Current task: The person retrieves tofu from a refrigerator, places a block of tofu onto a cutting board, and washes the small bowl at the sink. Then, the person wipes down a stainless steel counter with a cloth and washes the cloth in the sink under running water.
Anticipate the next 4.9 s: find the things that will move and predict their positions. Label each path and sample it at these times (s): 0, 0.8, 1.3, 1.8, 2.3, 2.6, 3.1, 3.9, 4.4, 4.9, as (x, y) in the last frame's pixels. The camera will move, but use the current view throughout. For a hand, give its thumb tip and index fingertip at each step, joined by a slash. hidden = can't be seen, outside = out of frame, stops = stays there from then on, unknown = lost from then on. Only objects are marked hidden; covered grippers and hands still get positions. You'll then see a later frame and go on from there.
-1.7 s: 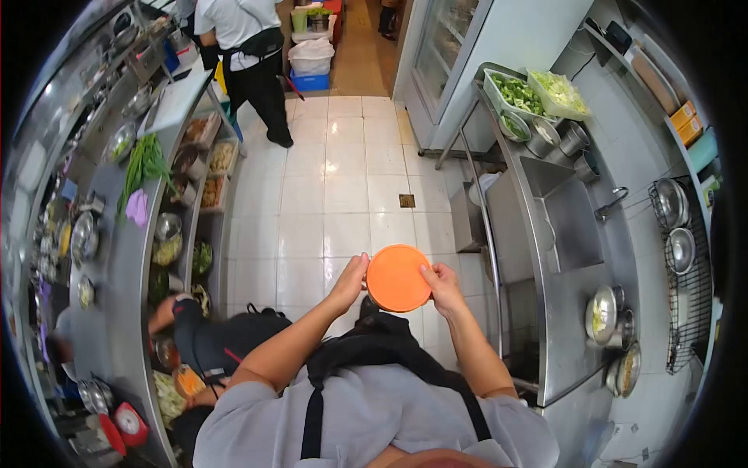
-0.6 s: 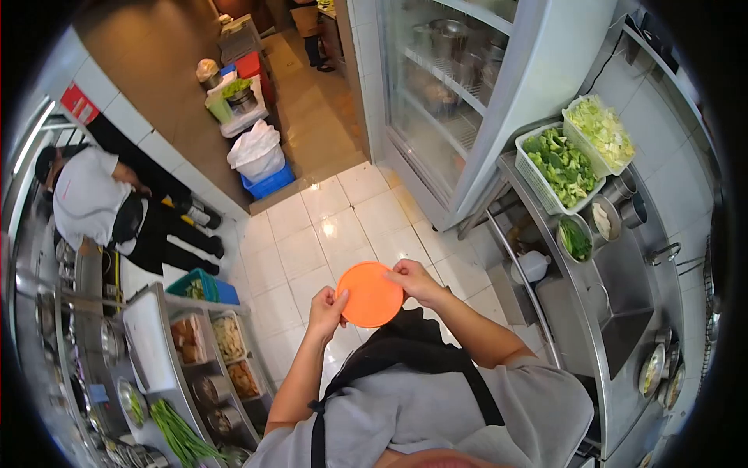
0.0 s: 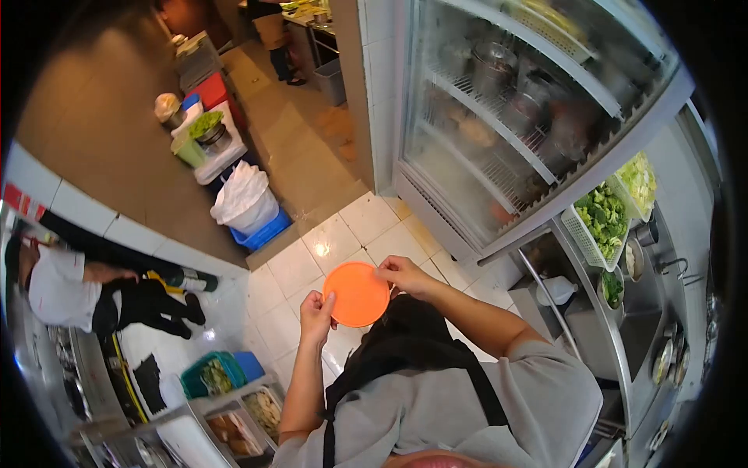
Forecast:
container with orange lid: (356, 295) (299, 154) (291, 125) (347, 137) (473, 164) (509, 165) (508, 163) stops
glass refrigerator door: (514, 117) (499, 72) (432, 31) (498, 272) (512, 374) (533, 381) (562, 379) (600, 186) stops
left hand: (332, 289)/(325, 302) (285, 149)/(279, 158) (286, 118)/(278, 123) (348, 125)/(339, 124) (471, 143)/(462, 149) (508, 147)/(504, 150) (499, 159)/(492, 168) (441, 148)/(439, 151) (446, 79)/(448, 80) (478, 80)/(480, 63)
right hand: (374, 268)/(380, 271) (388, 63)/(394, 57) (350, 87)/(358, 85) (354, 264)/(363, 271) (367, 384)/(379, 380) (394, 422)/(405, 419) (416, 436)/(427, 429) (482, 211)/(483, 215) (519, 112)/(531, 112) (514, 128)/(532, 127)

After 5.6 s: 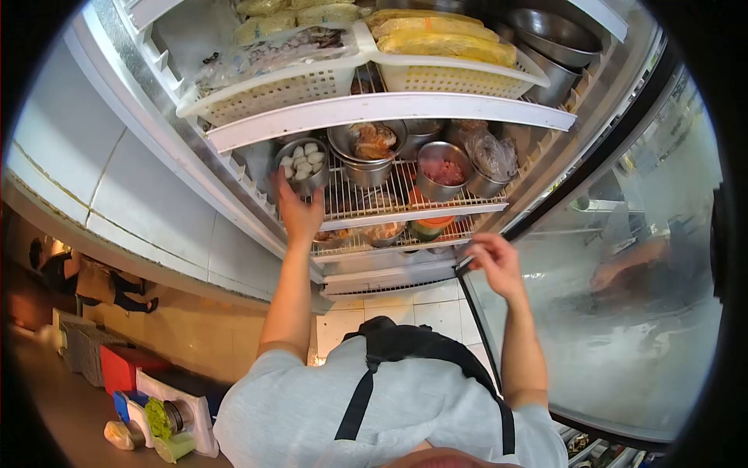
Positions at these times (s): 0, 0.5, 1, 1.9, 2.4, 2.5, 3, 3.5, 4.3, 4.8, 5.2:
steel bowl with piece of meat: (555, 35) (555, 35) (555, 35) (552, 19) outside outside (305, 22) stops
deep steel cup with tofu slices in water: (549, 77) (549, 77) (549, 77) (549, 77) (549, 77) (549, 77) (549, 77) (541, 59) (597, 115) (502, 257) (469, 263)
left hand: (316, 186)/(280, 167) (323, 191)/(286, 173) (327, 191)/(295, 170) (326, 191)/(295, 171) (327, 190)/(296, 171) (326, 190)/(295, 171) (328, 191)/(297, 170) (329, 190)/(299, 170) (330, 190)/(300, 169) (431, 232)/(433, 209) (452, 254)/(456, 235)
right hand: (476, 245)/(473, 234) (379, 185)/(377, 169) (618, 162)/(604, 124) (562, 37)/(578, 37) (460, 12)/(476, 5) (434, 5)/outside (521, 39)/(528, 18) (558, 91)/(553, 76) (629, 157)/(626, 144) (532, 294)/(535, 288) (508, 290)/(498, 272)

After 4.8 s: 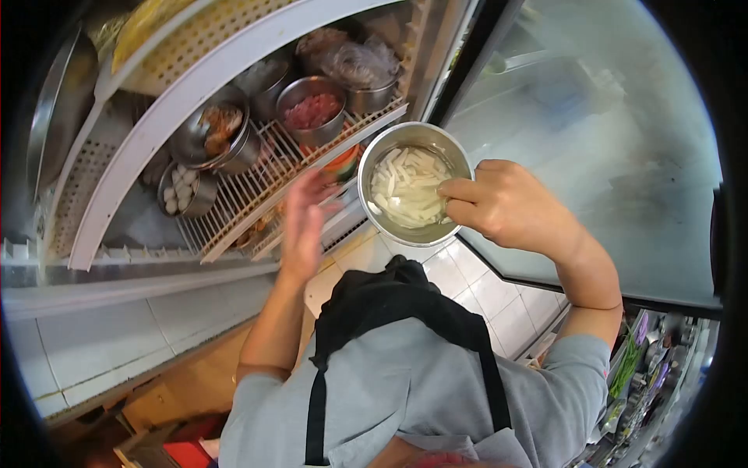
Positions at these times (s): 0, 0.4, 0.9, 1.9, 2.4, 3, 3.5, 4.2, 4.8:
deep steel cup with tofu slices in water: (415, 184) (383, 203) (297, 248) (348, 345) (351, 320) (352, 320) (347, 316) (349, 326) (352, 330)
left hand: (315, 199)/(309, 167) (360, 202)/(357, 174) (277, 253)/(272, 237) (338, 356)/(326, 352) (344, 328)/(332, 326) (343, 327)/(333, 325) (338, 323)/(328, 320) (339, 332)/(329, 327) (344, 337)/(332, 332)
right hand: (474, 213)/(474, 207) (442, 218)/(418, 205) (298, 245)/(288, 220) (296, 216)/(294, 209) (267, 201)/(264, 193) (269, 193)/(265, 184) (266, 198)/(261, 188) (292, 218)/(290, 209) (267, 213)/(264, 201)

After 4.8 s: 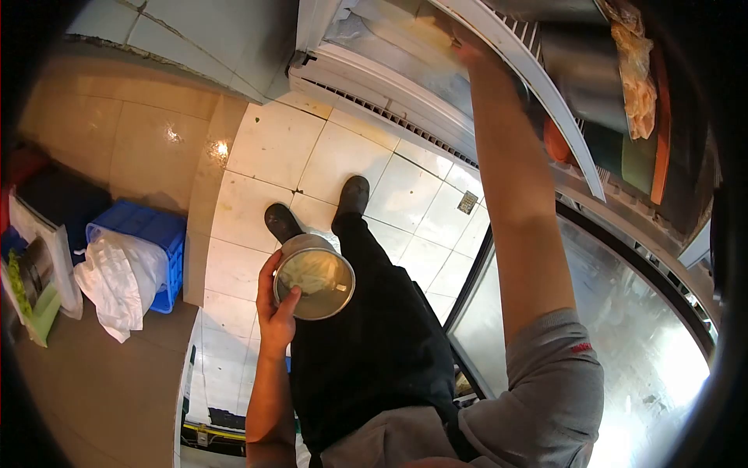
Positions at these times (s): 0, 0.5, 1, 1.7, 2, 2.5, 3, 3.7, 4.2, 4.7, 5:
glass refrigerator door: (596, 322) (596, 322) (596, 322) (596, 322) (596, 322) (596, 322) (596, 322) (596, 322) (580, 324) (582, 317) (609, 325)
deep steel cup with tofu slices in water: (313, 278) (317, 285) (333, 231) (399, 118) (393, 118) (376, 131) (354, 156) (365, 313) (458, 385) outside (278, 464)
block of tofu: hidden (433, 30) (457, 58) (417, 108) (406, 111) (382, 123) (359, 148) (378, 302) (469, 379) outside (282, 463)
left hand: (298, 287)/(280, 250) (300, 291)/(282, 257) (307, 226)/(298, 199) (377, 101)/(370, 89) (373, 102)/(364, 91) (356, 113)/(356, 101) (326, 143)/(328, 125) (353, 291)/(367, 257) (468, 399)/(470, 356) outside outside/(257, 456)
right hand: outside outside (467, 52)/(465, 43) (430, 104)/(418, 76) (407, 119)/(407, 84) (389, 134)/(387, 96) (436, 88)/(429, 82) (469, 405)/(456, 397) (524, 434)/(528, 422) (499, 443)/(497, 432) (455, 454)/(451, 444)

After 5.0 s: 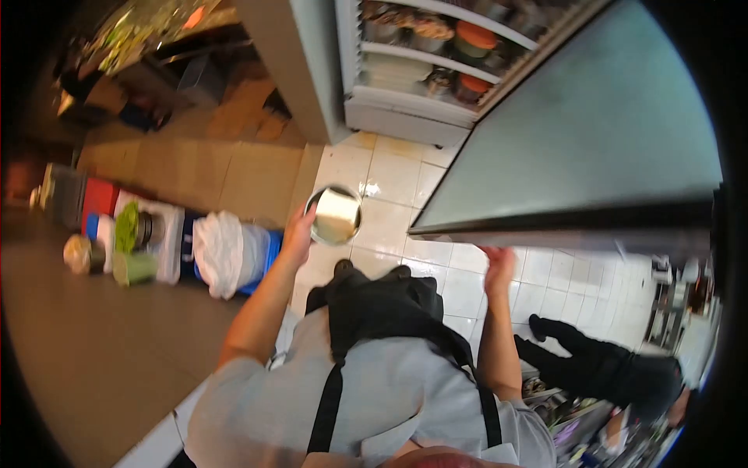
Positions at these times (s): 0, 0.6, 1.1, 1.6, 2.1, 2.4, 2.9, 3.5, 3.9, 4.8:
glass refrigerator door: (590, 146) outside outside outside hidden hidden hidden hidden hidden hidden
deep steel cup with tofu slices in water: (333, 215) (385, 243) (509, 244) (580, 231) (627, 256) (637, 262) (653, 276) (663, 294) (663, 305) (664, 336)
block of tofu: (337, 209) (391, 238) (514, 240) (583, 230) (629, 257) (639, 262) (653, 278) (663, 296) (663, 307) (663, 337)
left hand: (314, 201)/(321, 196) (386, 222)/(393, 219) (515, 222)/(515, 231) (588, 216)/(585, 219) (634, 246)/(631, 250) (644, 253)/(640, 256) (658, 271)/(654, 273) (667, 291)/(664, 293) (667, 303)/(664, 303) (667, 335)/(664, 335)
right hand: (507, 248)/(495, 237) (451, 273)/(453, 262) (554, 312)/(550, 308) (516, 354)/(510, 359) (521, 349)/(514, 349) (591, 329)/(586, 331) (589, 327)/(585, 326) (622, 337)/(620, 336) (625, 339)/(623, 339) (648, 355)/(647, 356)

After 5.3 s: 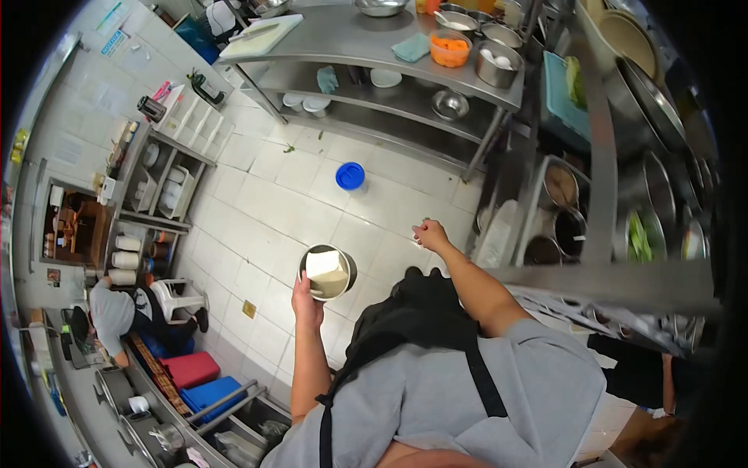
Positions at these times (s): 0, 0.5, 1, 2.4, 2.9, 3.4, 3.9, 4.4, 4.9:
deep steel cup with tofu slices in water: (327, 273) (282, 196) (284, 118) (270, 95) (235, 100) (245, 65) (256, 36) (249, 34) (244, 33)
block of tofu: (324, 264) (281, 190) (282, 114) (268, 93) (236, 97) (246, 62) (253, 31) (242, 22) (247, 19)
small empty steel bowl: (450, 105) (450, 105) hidden (365, 82) (309, 36) (306, 25) stops
left hand: (302, 272)/(309, 264) (261, 192)/(270, 189) (264, 113)/(274, 115) (253, 95)/(263, 95) (223, 99)/(230, 99) (233, 64)/(240, 65) (247, 34)/(252, 36) (242, 31)/(249, 32) (239, 29)/(246, 30)
right hand: (413, 229)/(419, 232) (433, 188)/(439, 186) (439, 124)/(445, 121) (366, 86)/(364, 85) (306, 39)/(301, 38) (251, 35)/(252, 27) (254, 34)/(255, 26) (241, 23)/(248, 16) (246, 15)/(254, 12)

